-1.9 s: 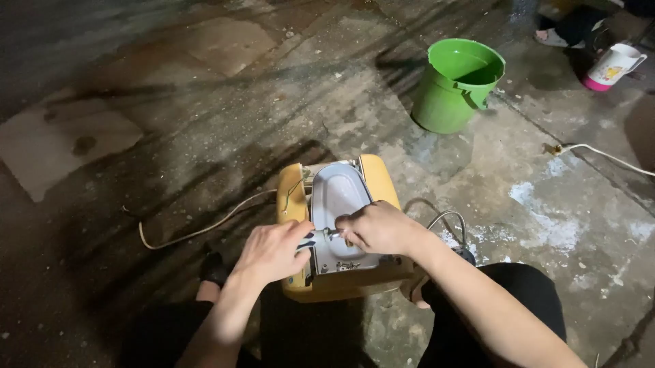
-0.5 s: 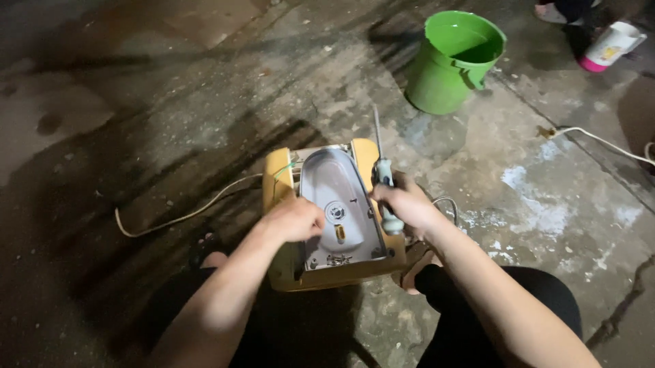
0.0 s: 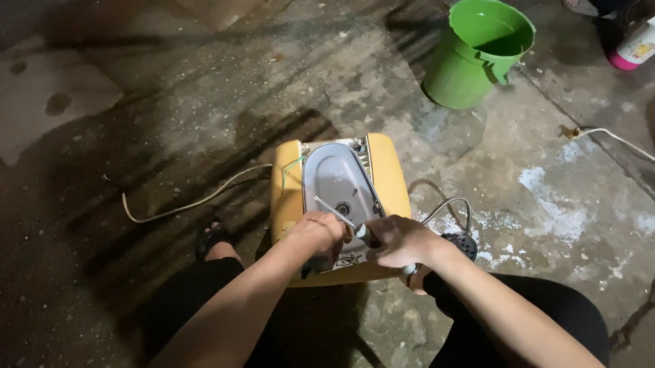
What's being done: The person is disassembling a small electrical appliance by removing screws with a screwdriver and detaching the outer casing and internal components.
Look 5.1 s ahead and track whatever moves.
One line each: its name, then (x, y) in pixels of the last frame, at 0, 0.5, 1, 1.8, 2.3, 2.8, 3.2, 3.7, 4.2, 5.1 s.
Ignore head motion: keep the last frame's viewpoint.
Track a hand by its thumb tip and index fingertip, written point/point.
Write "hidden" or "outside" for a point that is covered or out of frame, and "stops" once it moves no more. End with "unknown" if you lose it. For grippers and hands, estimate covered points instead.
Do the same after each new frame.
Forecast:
grey and blue handled screwdriver: (368, 236) (366, 241) (376, 221) (394, 213) (381, 226) (380, 226) (382, 224) (382, 229) (388, 226) (379, 228)
left hand: (338, 251)/(336, 245) (346, 258)/(347, 255) (336, 238)/(335, 233) (372, 235)/(366, 212) (343, 254)/(341, 250) (350, 231)/(344, 235) (335, 185)/(336, 192) (330, 192)/(333, 190) (335, 187)/(338, 184) (321, 234)/(315, 222)
right hand: (366, 259)/(373, 252) (362, 264)/(372, 264) (359, 232)/(370, 243) (362, 227)/(371, 229) (373, 248)/(383, 246) (367, 248)/(377, 246) (372, 245)/(390, 246) (372, 248)/(381, 243) (375, 240)/(393, 240) (377, 250)/(386, 242)

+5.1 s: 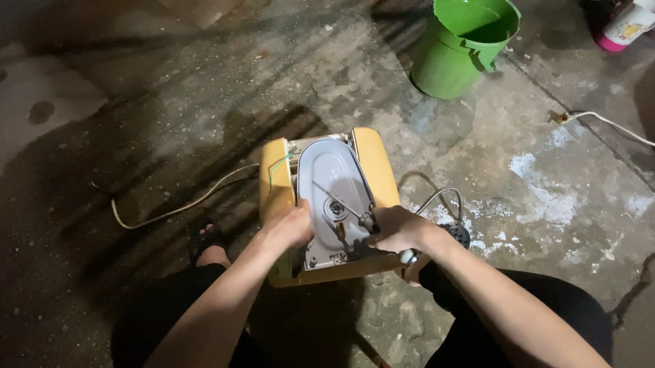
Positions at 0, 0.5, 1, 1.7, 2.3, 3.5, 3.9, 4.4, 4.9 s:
grey and blue handled screwdriver: (369, 223) (363, 198) (439, 156) (415, 189) (409, 193) (439, 189) (424, 180) (414, 200) (428, 171)
grey oval plastic appliance cover: (336, 203) (341, 210) (379, 279) (365, 193) (349, 174) (430, 146) (417, 136) (411, 152) (409, 156)
left hand: (312, 231)/(305, 220) (313, 232)/(320, 225) (338, 262)/(343, 263) (327, 214)/(329, 210) (321, 198)/(315, 197) (344, 277)/(336, 220) (339, 264)/(338, 225) (344, 256)/(340, 223) (329, 253)/(343, 227)
right hand: (368, 245)/(377, 237) (342, 212)/(348, 194) (422, 157)/(427, 156) (399, 209)/(401, 201) (388, 202)/(393, 187) (434, 184)/(443, 186) (416, 177)/(427, 181) (407, 191)/(411, 196) (433, 160)/(434, 158)

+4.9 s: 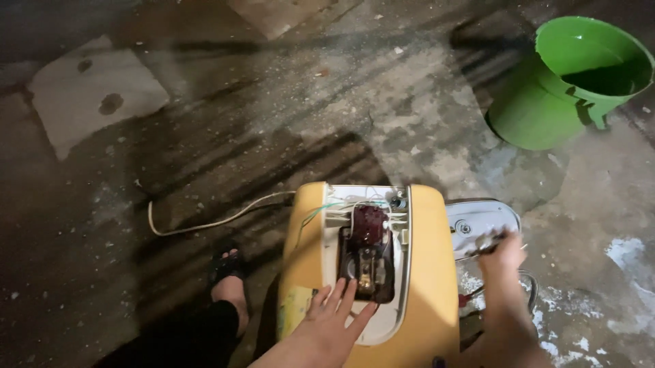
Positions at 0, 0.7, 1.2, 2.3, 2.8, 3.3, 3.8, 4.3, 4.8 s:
grey and blue handled screwdriver: (493, 243) (366, 300) (355, 258) (330, 235) (324, 238) (298, 232) (318, 227) (315, 232) (306, 220)
left hand: (348, 339)/(372, 306) (360, 262)/(381, 273) (338, 245)/(349, 263) (342, 237)/(335, 220) (357, 253)/(354, 239) (325, 237)/(324, 223) (345, 236)/(341, 230) (340, 233)/(339, 229) (342, 226)/(337, 213)
right hand: (501, 231)/(505, 229) (374, 267)/(388, 260) (432, 212)/(398, 234) (381, 269)/(382, 263) (414, 250)/(416, 235) (488, 229)/(496, 234) (458, 250)/(459, 247) (472, 225)/(487, 226) (460, 169)/(474, 161)

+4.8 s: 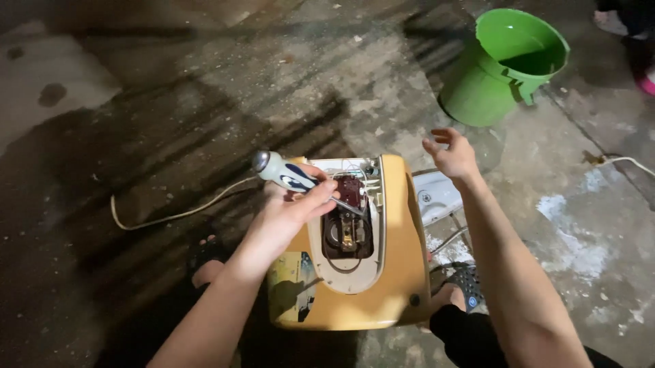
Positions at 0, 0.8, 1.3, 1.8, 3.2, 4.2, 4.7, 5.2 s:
grey and blue handled screwdriver: (302, 181) (360, 237) (367, 222) (347, 202) (361, 222) (358, 220) (358, 210) (356, 214)
left hand: (336, 182)/(328, 175) (374, 249)/(367, 232) (383, 243)/(370, 228) (369, 225)/(360, 217) (374, 251)/(363, 236) (371, 247)/(356, 234) (371, 240)/(360, 202) (371, 237)/(373, 195)
right hand: (424, 138)/(435, 131) (367, 257)/(350, 225) (374, 230)/(367, 206) (378, 210)/(378, 217) (369, 247)/(374, 247) (348, 251)/(351, 246) (346, 240)/(349, 241) (351, 243)/(355, 237)

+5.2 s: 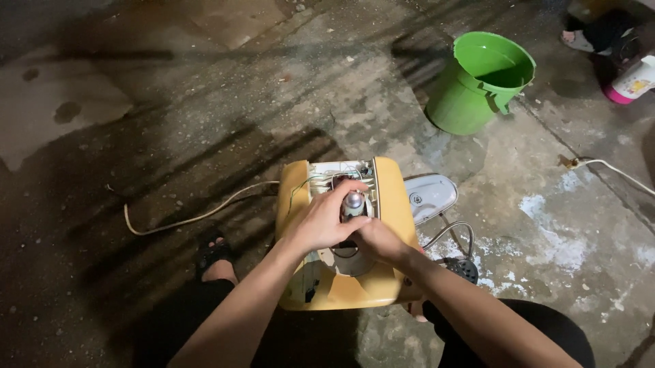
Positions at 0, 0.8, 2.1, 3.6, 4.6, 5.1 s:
grey and blue handled screwdriver: (353, 206) (373, 230) (369, 221) (347, 205) (344, 218) (346, 233)
left hand: (366, 220)/(367, 185) (370, 234)/(385, 230) (368, 228)/(378, 216) (359, 210)/(353, 189) (351, 226)/(354, 204) (348, 242)/(358, 217)
right hand: (349, 237)/(353, 232) (361, 253)/(363, 241) (368, 228)/(363, 223) unknown

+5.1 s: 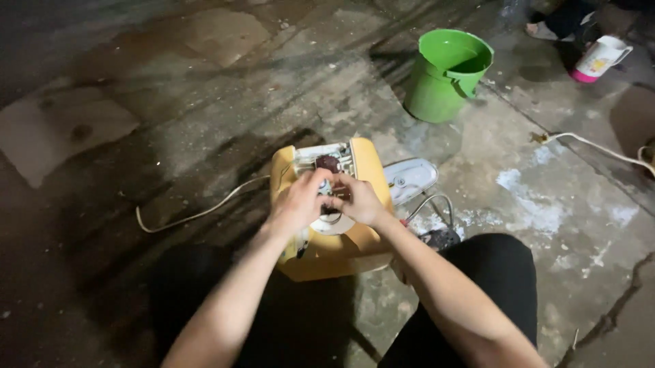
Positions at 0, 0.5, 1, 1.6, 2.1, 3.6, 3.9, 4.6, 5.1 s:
grey and blue handled screwdriver: (325, 189) (332, 181) (335, 175) (332, 175) (347, 183) (338, 185) (331, 184) stops
left hand: (326, 193)/(332, 171) (336, 193)/(328, 170) (337, 180)/(340, 162) (340, 181)/(341, 166) (338, 191)/(354, 169) (336, 192)/(349, 176) (342, 185)/(329, 170) (345, 188)/(332, 175) (336, 188)/(338, 180)
right hand: (326, 200)/(327, 179) (336, 192)/(337, 183) (333, 190)/(338, 179) (334, 201)/(335, 192) (332, 210)/(334, 203) (334, 210)/(338, 205) (332, 216)/(338, 213) (336, 210)/(338, 211) (333, 213)/(335, 205)

